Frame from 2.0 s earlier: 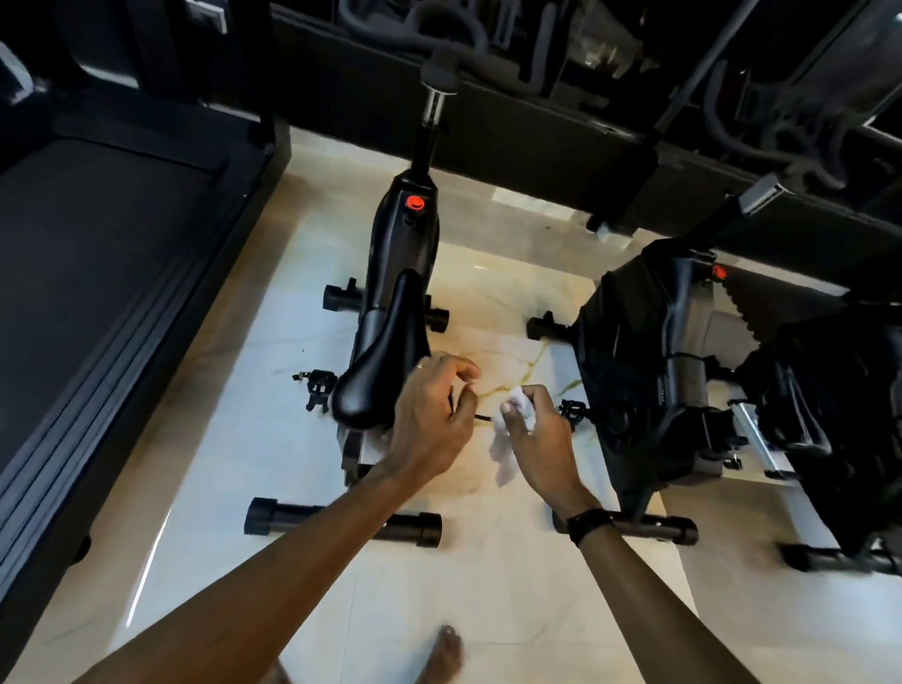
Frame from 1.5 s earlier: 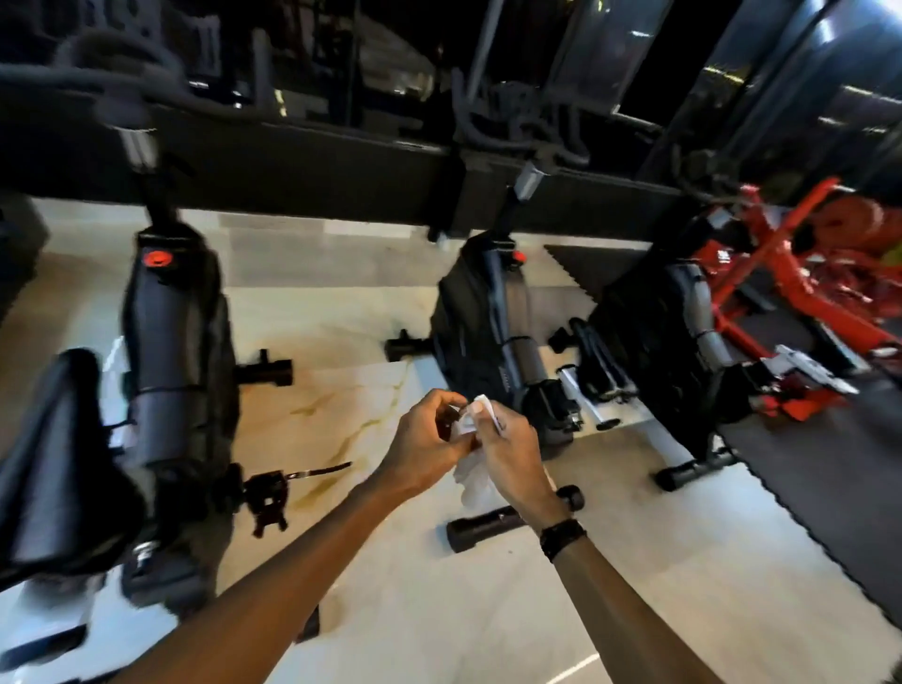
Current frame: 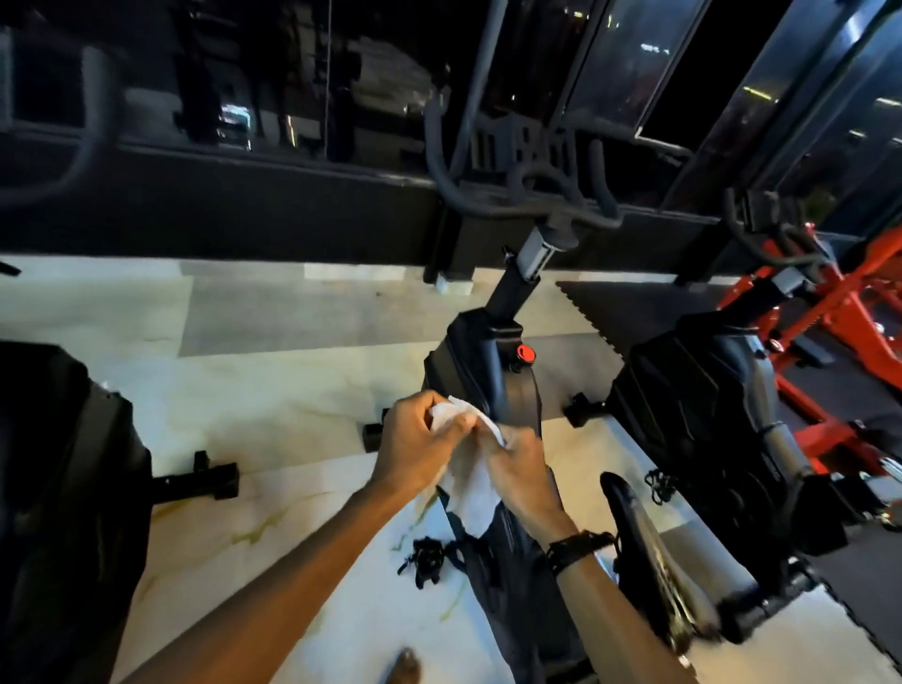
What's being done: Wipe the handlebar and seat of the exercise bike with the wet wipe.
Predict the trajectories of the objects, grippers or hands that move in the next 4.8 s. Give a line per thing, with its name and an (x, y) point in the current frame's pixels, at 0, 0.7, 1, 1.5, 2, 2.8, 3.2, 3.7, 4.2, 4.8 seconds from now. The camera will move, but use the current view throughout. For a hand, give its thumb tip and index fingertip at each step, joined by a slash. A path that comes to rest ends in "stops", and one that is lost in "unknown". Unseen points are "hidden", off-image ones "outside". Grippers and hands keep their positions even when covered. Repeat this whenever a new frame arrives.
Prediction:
white wet wipe: (469, 461) (492, 331) (467, 320) (431, 309) (454, 276) (449, 265) (456, 169) (437, 116) (449, 188) (474, 169)
left hand: (472, 408)/(454, 419) (472, 284)/(507, 325) (446, 270)/(452, 278) (431, 294)/(419, 292) (436, 285)/(438, 266) (434, 255)/(441, 243) (429, 154)/(439, 146) (412, 129)/(418, 116) (431, 146)/(438, 137) (426, 155)/(437, 144)
right hand: (474, 416)/(493, 451) (489, 310)/(476, 332) (466, 319)/(463, 311) (437, 309)/(439, 309) (454, 281)/(454, 277) (450, 256)/(457, 253) (458, 158)/(457, 142) (433, 153)/(441, 107) (469, 207)/(453, 184) (484, 169)/(470, 154)

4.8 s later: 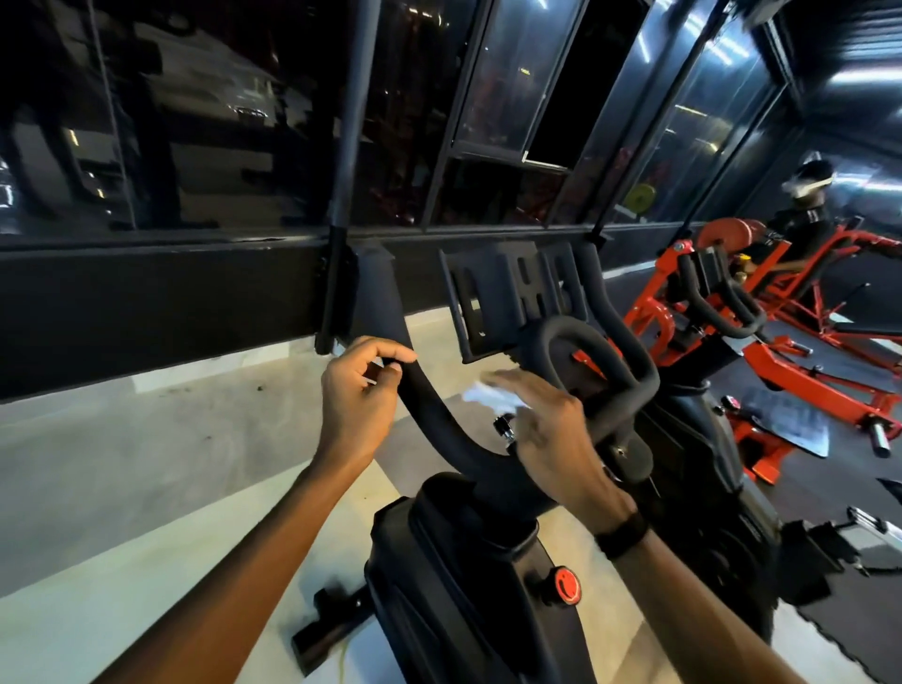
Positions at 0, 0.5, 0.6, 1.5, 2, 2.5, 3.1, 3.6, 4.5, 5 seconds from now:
white wet wipe: (493, 399) (373, 285) (377, 316) (602, 434) (660, 415) (681, 420) (616, 455) (617, 445) (666, 430) (636, 488)
left hand: (385, 371)/(408, 354) (302, 348)/(296, 318) (321, 351)/(316, 322) (549, 417)/(535, 410) (599, 397)/(528, 399) (593, 401)/(527, 420) (604, 409)/(538, 449) (607, 411)/(542, 452) (609, 405)/(554, 455) (608, 403)/(553, 456)
right hand: (514, 399)/(478, 369) (372, 339)/(352, 322) (390, 378)/(362, 363) (619, 461)/(588, 465) (651, 461)/(645, 424) (663, 457)/(665, 411) (644, 480)/(604, 454) (635, 483)/(609, 454) (670, 457)/(660, 426) (650, 493)/(635, 463)

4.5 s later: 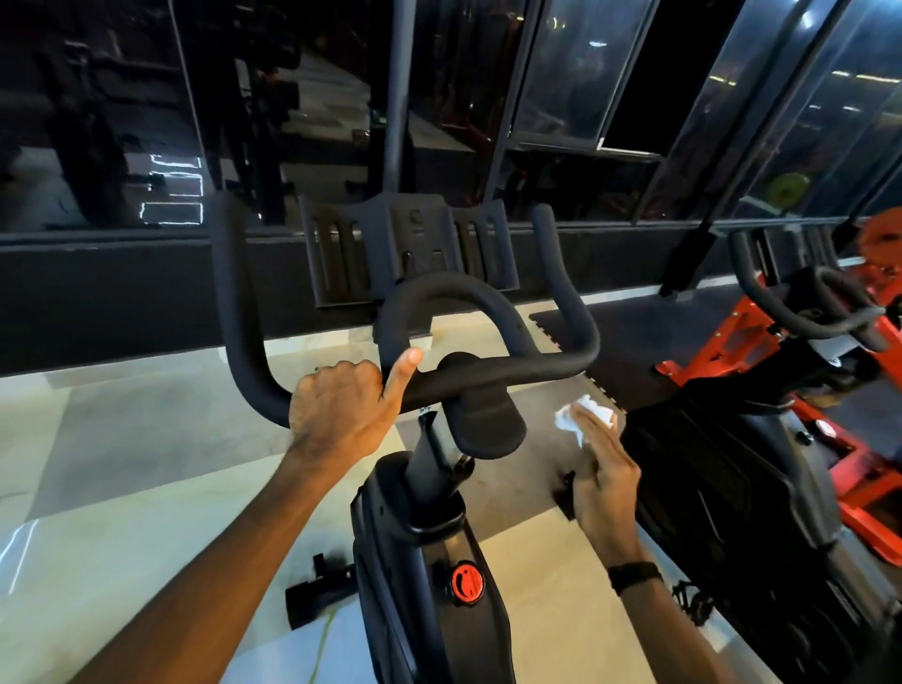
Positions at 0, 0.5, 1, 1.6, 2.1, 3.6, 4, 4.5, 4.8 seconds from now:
white wet wipe: (582, 417) (448, 458) (391, 275) (387, 337) (460, 275) (420, 305) (431, 342) (507, 346) (524, 306)
left hand: (418, 355)/(367, 408) (414, 352)/(367, 410) (352, 303)/(333, 315) (378, 321)/(339, 314) (412, 311)/(364, 291) (417, 300)/(363, 284) (404, 297)/(364, 279) (432, 315)/(402, 305) (476, 321)/(448, 301)
right hand: (586, 452)/(571, 410) (470, 468)/(452, 428) (410, 307)/(380, 297) (412, 356)/(388, 361) (503, 309)/(463, 271) (418, 303)/(415, 306) (415, 358)/(420, 367) (524, 375)/(506, 350) (537, 318)/(534, 315)

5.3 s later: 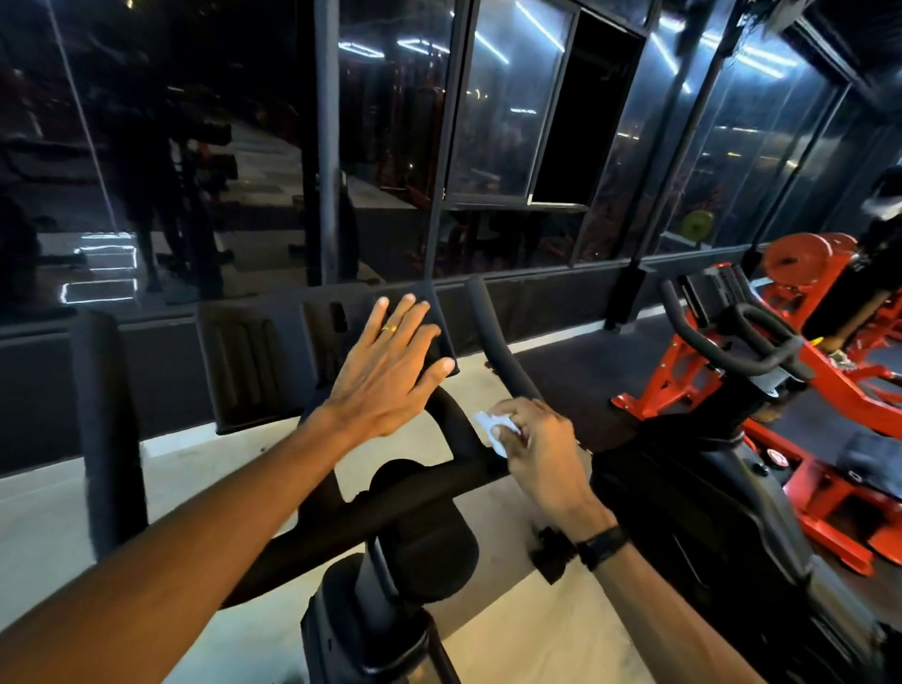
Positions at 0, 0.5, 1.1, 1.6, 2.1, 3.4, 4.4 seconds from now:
white wet wipe: (498, 429) (475, 303) hidden hidden (506, 346) (496, 434) (485, 292)
left hand: (454, 362)/(435, 334) (478, 365)/(453, 318) (474, 362)/(442, 323) (474, 365)/(445, 327) (473, 363)/(441, 340) (473, 365)/(439, 354) (475, 360)/(452, 360)
right hand: (499, 426)/(494, 410) (489, 301)/(478, 294) (504, 368)/(495, 368) (514, 417)/(509, 395) (503, 352)/(502, 338) (495, 456)/(481, 443) (505, 321)/(483, 301)

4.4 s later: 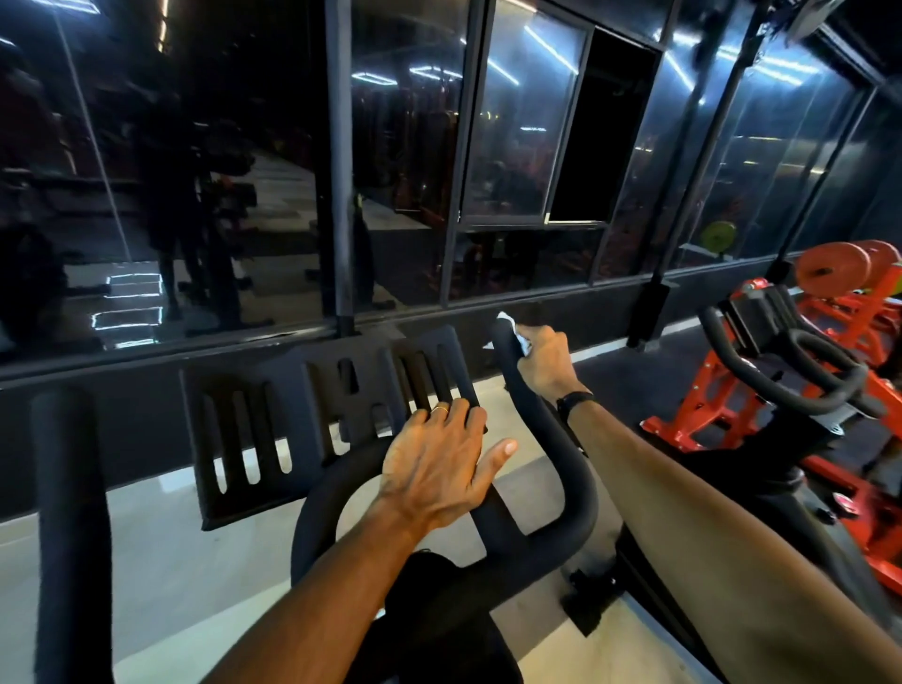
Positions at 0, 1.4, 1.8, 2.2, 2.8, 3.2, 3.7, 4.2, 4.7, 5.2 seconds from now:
white wet wipe: (513, 334) (513, 586) (600, 485) (583, 545) outside outside hidden hidden hidden hidden
left hand: (510, 432)/(479, 421) (512, 433)/(470, 449) (517, 434)/(475, 449) (516, 439)/(478, 438) (531, 552)/(519, 494) outside unknown
right hand: (536, 368)/(511, 344) (509, 620)/(507, 623) (596, 509)/(605, 484) (540, 580)/(547, 544) outside outside outside unknown

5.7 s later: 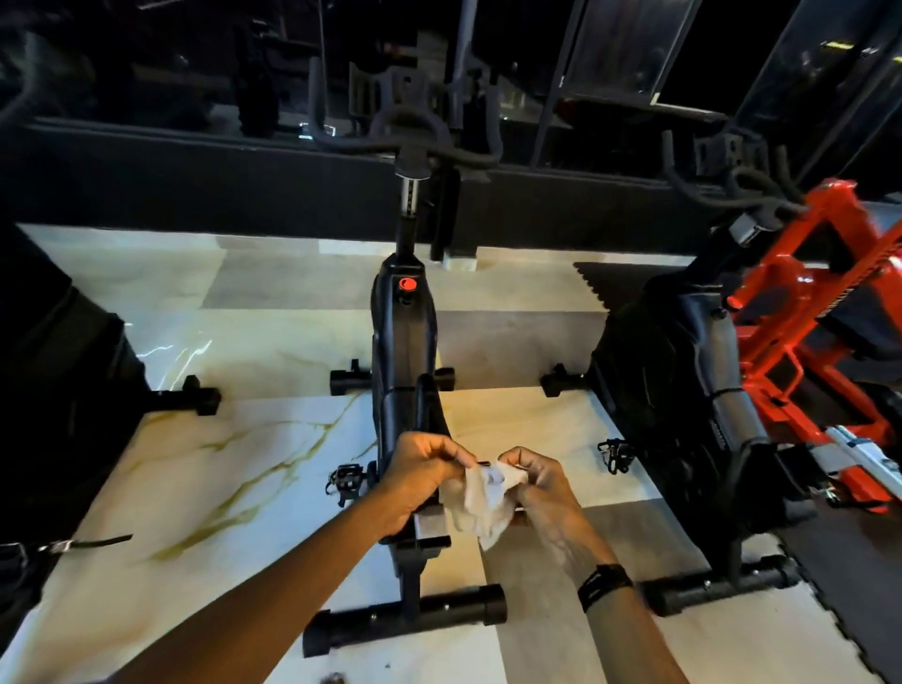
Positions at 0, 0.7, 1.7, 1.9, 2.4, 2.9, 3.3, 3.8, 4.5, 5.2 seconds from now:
white wet wipe: (483, 499) (438, 432) (409, 402) (403, 430) (396, 445) (388, 460) (404, 476) (408, 453) (420, 426) (436, 412)
left hand: (458, 478)/(470, 470) (429, 430)/(431, 417) (390, 491)/(397, 473) (387, 496)/(394, 475) (338, 502)/(349, 478) (350, 503)/(358, 483) (363, 482)/(372, 468) (365, 482)/(378, 471) (381, 488)/(391, 480) (387, 494)/(394, 481)
right hand: (493, 486)/(489, 482) (443, 425)/(437, 423) (419, 413)/(406, 409) (418, 422)/(401, 420) (390, 522)/(382, 522) (403, 482)/(393, 474) (424, 462)/(406, 470) (433, 457)/(413, 458) (441, 434)/(427, 436) (455, 412)/(441, 412)

